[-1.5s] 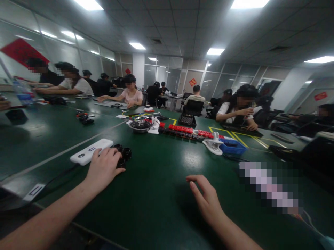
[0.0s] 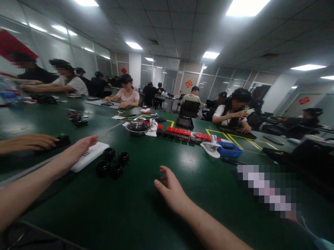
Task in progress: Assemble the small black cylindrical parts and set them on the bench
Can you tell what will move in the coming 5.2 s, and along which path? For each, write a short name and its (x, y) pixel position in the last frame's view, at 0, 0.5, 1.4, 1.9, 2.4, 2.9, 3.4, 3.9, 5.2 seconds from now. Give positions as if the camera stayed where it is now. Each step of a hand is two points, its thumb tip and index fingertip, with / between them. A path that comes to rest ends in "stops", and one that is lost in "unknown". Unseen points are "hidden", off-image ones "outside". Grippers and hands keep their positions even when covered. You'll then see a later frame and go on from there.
small black cylindrical part: (109, 154) (110, 152) (123, 148) (184, 151) (184, 154) (184, 154) (165, 153) (185, 211) (181, 202)
small black cylindrical part: (124, 158) (123, 157) (130, 149) (193, 153) (196, 157) stops
small black cylindrical part: (116, 172) (115, 166) (125, 155) (192, 157) (197, 164) stops
left hand: (68, 138)/(74, 137) (87, 149)/(82, 145) (102, 145)/(102, 142) (164, 146)/(161, 143) (160, 144)/(157, 141) (162, 156)/(164, 143) (146, 155)/(145, 146) (162, 226)/(167, 202) (159, 209)/(162, 193)
right hand: (136, 179)/(139, 165) (88, 165)/(110, 149) (111, 144)/(112, 143) (169, 146)/(169, 145) (178, 149)/(178, 147) (185, 153)/(182, 153) (185, 152)/(182, 152) (154, 212)/(158, 184) (163, 205)/(159, 182)

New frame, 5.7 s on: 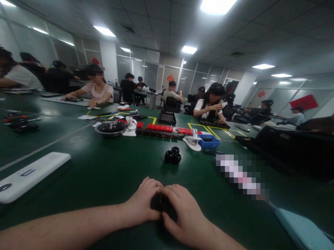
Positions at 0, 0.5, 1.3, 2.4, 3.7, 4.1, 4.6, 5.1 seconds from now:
left hand: (141, 215)/(144, 194) (144, 219)/(144, 196) (141, 215)/(144, 196) (141, 214)/(144, 197) (140, 216)/(144, 195) (140, 215)/(145, 196) (142, 216)/(142, 201) (143, 216)/(142, 201)
right hand: (145, 216)/(135, 194) (158, 161)/(159, 156) (139, 209)/(141, 196) (144, 212)/(142, 189) (144, 216)/(139, 181) (145, 213)/(141, 180) (141, 215)/(142, 196) (139, 213)/(143, 197)

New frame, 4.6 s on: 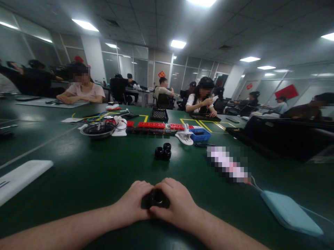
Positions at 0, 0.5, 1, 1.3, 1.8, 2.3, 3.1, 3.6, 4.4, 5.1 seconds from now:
right hand: (132, 211)/(133, 192) (130, 209)/(135, 193) (132, 209)/(132, 184) (133, 206)/(135, 192) (129, 209)/(135, 192) (127, 215)/(131, 182) (133, 211)/(128, 189) (131, 211)/(130, 185) (134, 210)/(130, 189) (136, 207)/(131, 183)

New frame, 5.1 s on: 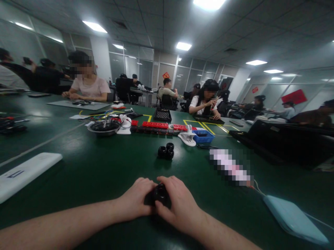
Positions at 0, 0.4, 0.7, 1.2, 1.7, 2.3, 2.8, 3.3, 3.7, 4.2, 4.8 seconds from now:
left hand: (134, 206)/(136, 194) (136, 209)/(135, 195) (134, 206)/(135, 197) (136, 209)/(137, 191) (138, 211)/(136, 193) (138, 211)/(137, 192) (135, 210)/(137, 192) (135, 209)/(136, 195) (137, 212)/(136, 194) stops
right hand: (138, 203)/(134, 180) (134, 204)/(137, 178) (139, 203)/(134, 183) (135, 205)/(134, 184) (131, 210)/(136, 171) (132, 209)/(134, 176) (136, 210)/(131, 178) (138, 207)/(133, 188) (132, 209)/(136, 190) (135, 207)/(134, 182) (133, 209)/(132, 184)

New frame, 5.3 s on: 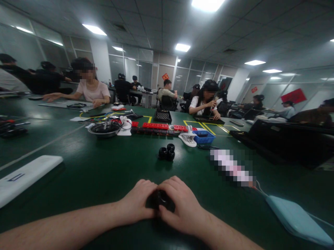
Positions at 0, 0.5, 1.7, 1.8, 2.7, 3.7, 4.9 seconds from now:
right hand: (142, 207)/(135, 192) (137, 207)/(137, 191) (144, 209)/(133, 192) (143, 211)/(132, 188) (136, 207)/(138, 190) (138, 211)/(133, 183) (144, 208)/(133, 192)

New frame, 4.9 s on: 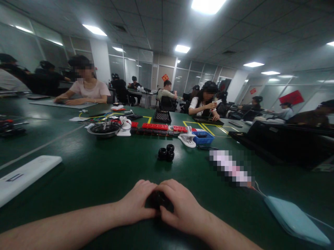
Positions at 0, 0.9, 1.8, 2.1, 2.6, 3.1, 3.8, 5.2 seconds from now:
right hand: (143, 208)/(132, 192) (135, 211)/(136, 185) (140, 203)/(137, 189) (142, 207)/(134, 183) (141, 205)/(136, 189) (137, 205)/(138, 188) (143, 208)/(133, 189) (138, 210)/(136, 177)

